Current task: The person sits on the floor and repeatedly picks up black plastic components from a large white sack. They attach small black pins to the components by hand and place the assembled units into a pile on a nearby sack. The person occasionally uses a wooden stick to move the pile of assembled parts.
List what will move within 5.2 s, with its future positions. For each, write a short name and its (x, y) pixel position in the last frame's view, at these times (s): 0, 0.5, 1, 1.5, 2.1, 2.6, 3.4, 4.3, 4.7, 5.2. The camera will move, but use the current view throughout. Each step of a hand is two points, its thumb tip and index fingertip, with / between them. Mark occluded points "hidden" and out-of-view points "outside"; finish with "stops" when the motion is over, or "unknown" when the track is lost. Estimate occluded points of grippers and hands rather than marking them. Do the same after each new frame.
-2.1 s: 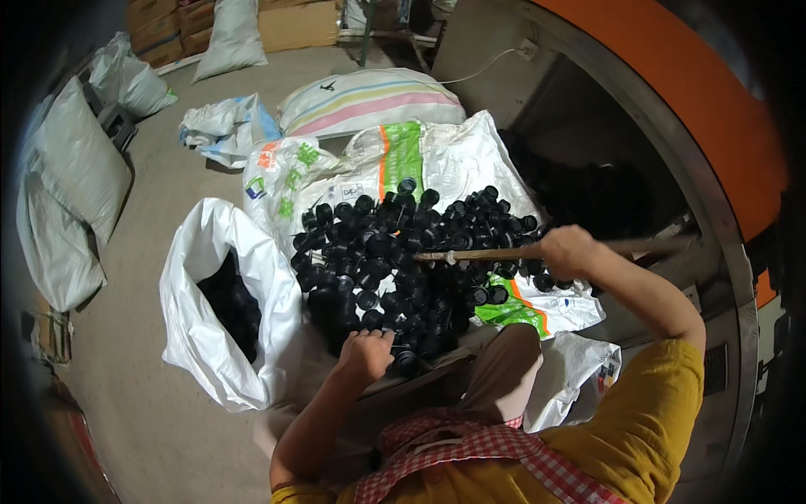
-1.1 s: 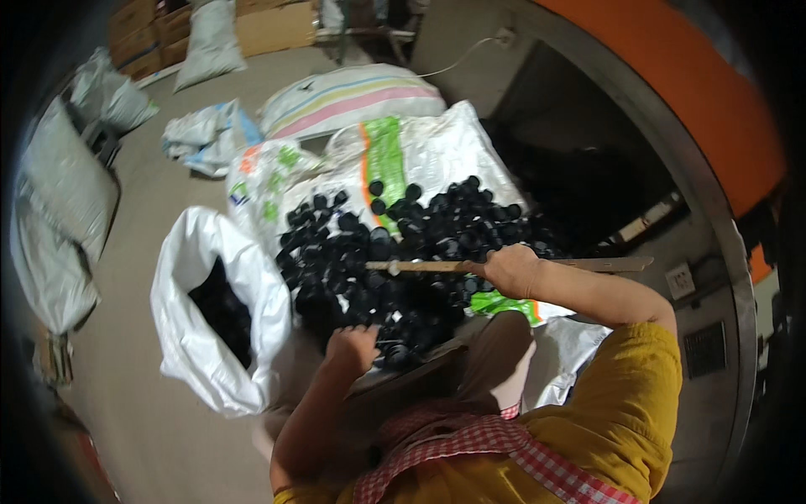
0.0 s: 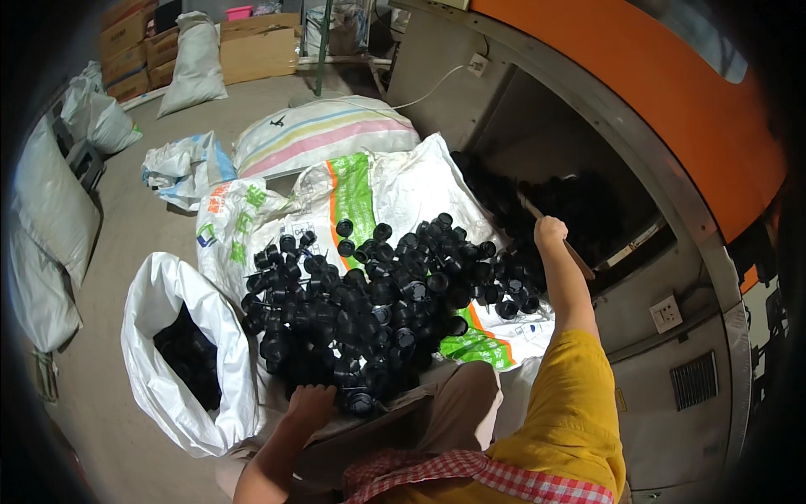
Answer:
wooden stick: (554, 233) (581, 305) (591, 273) (615, 276) (360, 270) (344, 304) (257, 319) stops
left hand: (336, 412)/(329, 395) (341, 414)/(337, 396) (344, 412)/(337, 398) (346, 413)/(345, 394) (332, 396)/(326, 379) (321, 382)/(311, 362) (311, 381)/(287, 346) (306, 381)/(299, 360) (306, 386)/(300, 362) (297, 386)/(287, 361)
right hand: (544, 222)/(547, 226) (578, 308)/(566, 304) (583, 271)/(583, 268) (614, 280)/(604, 269) (351, 273)/(342, 267) (335, 316)/(335, 295) (283, 295)/(280, 297) outside outside (301, 290)/(287, 274)

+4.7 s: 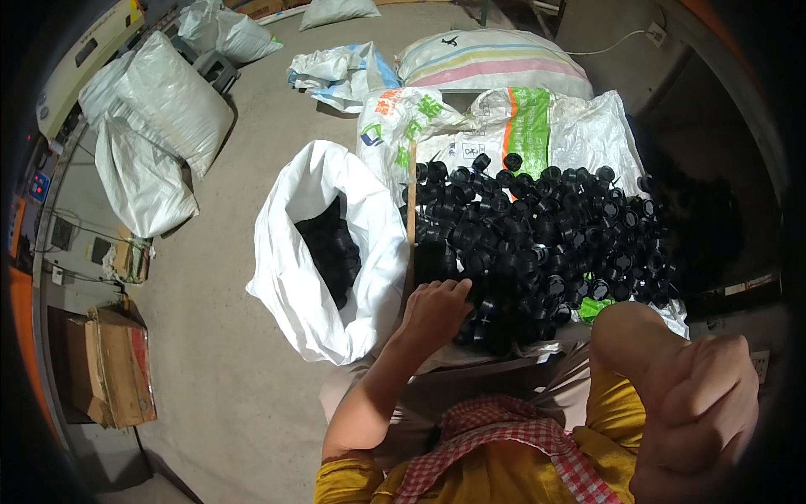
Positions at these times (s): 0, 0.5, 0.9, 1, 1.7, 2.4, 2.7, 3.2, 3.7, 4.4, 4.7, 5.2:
black plastic cap with ring: hidden hidden (469, 266) (477, 275) (480, 323) (466, 297) hidden hidden hidden hidden hidden hidden
black plastic cap with ring: hidden hidden hidden hidden hidden hidden hidden (505, 279) (480, 332) (479, 282) (476, 285) hidden
bunch of small black pins: hidden hidden hidden hidden hidden hidden hidden hidden (514, 317) (503, 262) (497, 240) (515, 253)
left hand: (467, 309)/(468, 283) (457, 307)/(455, 278) (458, 306)/(456, 272) (467, 300)/(470, 260) (477, 321)/(474, 307) (468, 300)/(468, 268) (392, 260)/(379, 226) (468, 289)/(452, 263) (487, 335)/(491, 317) (455, 268)/(468, 255) (472, 292)/(472, 266) (382, 257)/(379, 223)
right hand: outside/(651, 496) (483, 208)/(472, 188) (479, 265)/(469, 257) (481, 278)/(472, 262) (495, 335)/(495, 330) (479, 254)/(470, 247) (520, 261)/(514, 245) (511, 281)/(522, 274) (501, 325)/(495, 311) (518, 242)/(495, 243) (471, 244)/(463, 233) (499, 289)/(480, 285)

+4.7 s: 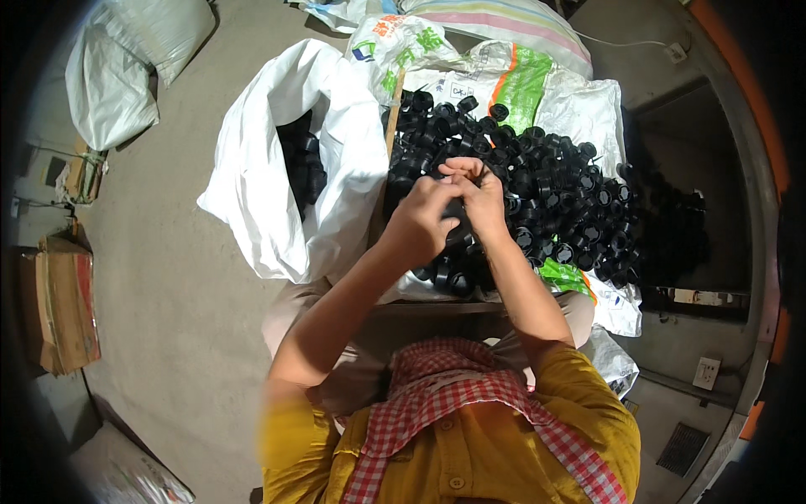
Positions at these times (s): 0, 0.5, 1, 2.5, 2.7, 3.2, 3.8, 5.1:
black plastic cap with ring: hidden hidden (472, 208) (436, 190) (439, 191) (437, 189) hidden hidden
black plastic cap with ring: hidden hidden hidden hidden hidden hidden (438, 210) (394, 151)
bunch of small black pins: (484, 173) (496, 192) (505, 207) (496, 180) (504, 171) (456, 179) hidden hidden
left hand: (452, 220)/(457, 193) (359, 168)/(364, 130) (438, 238)/(442, 191) (437, 201)/(443, 171) (434, 212)/(437, 179) (421, 192)/(426, 174) (406, 195)/(396, 153) (385, 151)/(408, 146)
right hand: (455, 172)/(449, 159) (465, 229)/(446, 222) (513, 217)/(503, 196) (457, 156)/(455, 157) (469, 146)/(471, 141) (428, 164)/(424, 159) (442, 218)/(450, 207) (498, 207)/(484, 202)

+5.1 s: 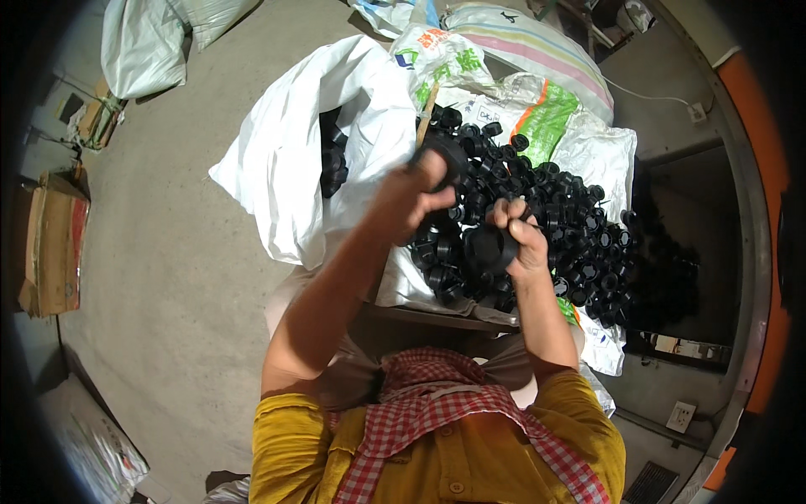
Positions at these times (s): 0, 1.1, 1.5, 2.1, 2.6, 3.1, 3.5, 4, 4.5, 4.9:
black plastic cap with ring: hidden (445, 243) (466, 212) (479, 212) (449, 210) hidden hidden hidden hidden hidden
black plastic cap with ring: hidden hidden hidden hidden hidden (468, 207) (443, 201) (474, 223) (479, 237) (469, 224)
bunch of small black pins: hidden (467, 254) (507, 242) (487, 209) (472, 187) (481, 202) (489, 216) (500, 233) (499, 218) (498, 208)
left hand: (434, 159)/(451, 160) (437, 220)/(433, 181) (463, 218)/(468, 203) (471, 197)/(482, 184) (438, 203)/(454, 172) (388, 163)/(399, 122) (427, 193)/(422, 152) (464, 217)/(472, 202) (480, 242)/(487, 222) (455, 219)/(460, 200)
right hand: (523, 232)/(511, 225) (445, 245)/(446, 244) (488, 223)/(495, 215) (528, 200)/(511, 201) (449, 169)/(444, 161) (458, 206)/(462, 201) (437, 206)/(448, 201) (482, 237)/(480, 227) (504, 223)/(500, 227) (483, 198)/(483, 200)

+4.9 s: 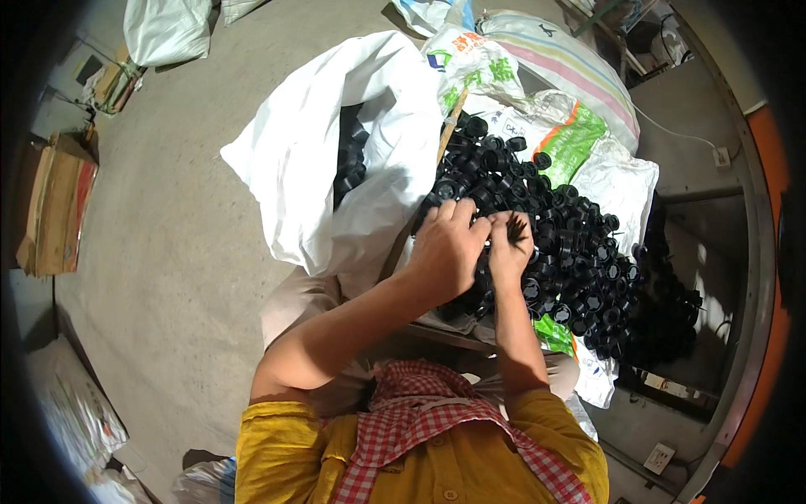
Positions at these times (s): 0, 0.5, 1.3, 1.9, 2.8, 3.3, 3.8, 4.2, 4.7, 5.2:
black plastic cap with ring: hidden (458, 223) (486, 245) (514, 343) (359, 143) hidden hidden hidden hidden hidden
black plastic cap with ring: hidden hidden hidden hidden (485, 220) (496, 247) (502, 255) (495, 282) (488, 274) (498, 252)
bunch of small black pins: (515, 231) (525, 248) (538, 276) hidden hidden (516, 257) (541, 257) (535, 272) (526, 293) (517, 236)
left hand: (471, 241)/(479, 221) (438, 212)/(445, 165) (486, 259)/(488, 235) (486, 309)/(500, 300) (426, 200)/(433, 150) (501, 250)/(481, 211) (475, 283)/(508, 205) (470, 303)/(523, 234) (490, 295)/(485, 281) (493, 255)/(504, 232)
right hand: (501, 218)/(501, 220) (453, 228)/(461, 218) (522, 264)/(526, 253) (505, 330)/(504, 324) (477, 224)/(490, 215) (490, 247)/(493, 249) (521, 251)/(526, 230) (517, 287)/(518, 262) (507, 291)/(515, 284) (549, 237)/(531, 241)

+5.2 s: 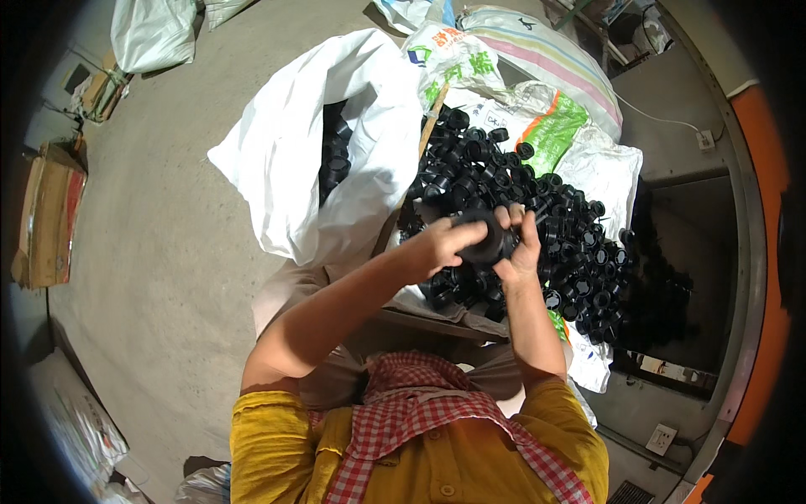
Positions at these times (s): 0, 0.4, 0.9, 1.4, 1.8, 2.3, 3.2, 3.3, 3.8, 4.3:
black plastic cap with ring: (482, 237) (417, 164) (349, 158) stops
black plastic cap with ring: hidden hidden (472, 245) (463, 226) (465, 260) (459, 192) hidden hidden hidden hidden
black plastic cap: hidden hidden hidden (504, 223) (501, 241) (496, 268) hidden hidden hidden hidden
black plastic cap with ring: hidden hidden hidden hidden hidden hidden (440, 238) (451, 231) (455, 210) (465, 239)
black plastic cap: hidden hidden hidden hidden hidden hidden hidden hidden (485, 218) (479, 258)
bunch of small black pins: (501, 222) (492, 190) (512, 218) (535, 254) (503, 259) hidden hidden hidden (507, 242) (505, 244)
left hand: (477, 237)/(487, 216) (423, 191)/(435, 151) (449, 215)/(438, 178) (468, 230)/(472, 212) (464, 263)/(474, 241) (467, 194)/(477, 178) (419, 212)/(430, 171) (426, 226)/(436, 189) (471, 217)/(457, 211) (454, 254)/(478, 232)
right hand: (531, 219)/(514, 224) (476, 189)/(480, 181) (468, 240)/(473, 258) (501, 243)/(513, 226) (487, 259)/(492, 246) (537, 254)/(522, 251) (436, 247)/(443, 230) (445, 241)/(451, 221) (488, 235)/(492, 210) (483, 262)/(481, 243)

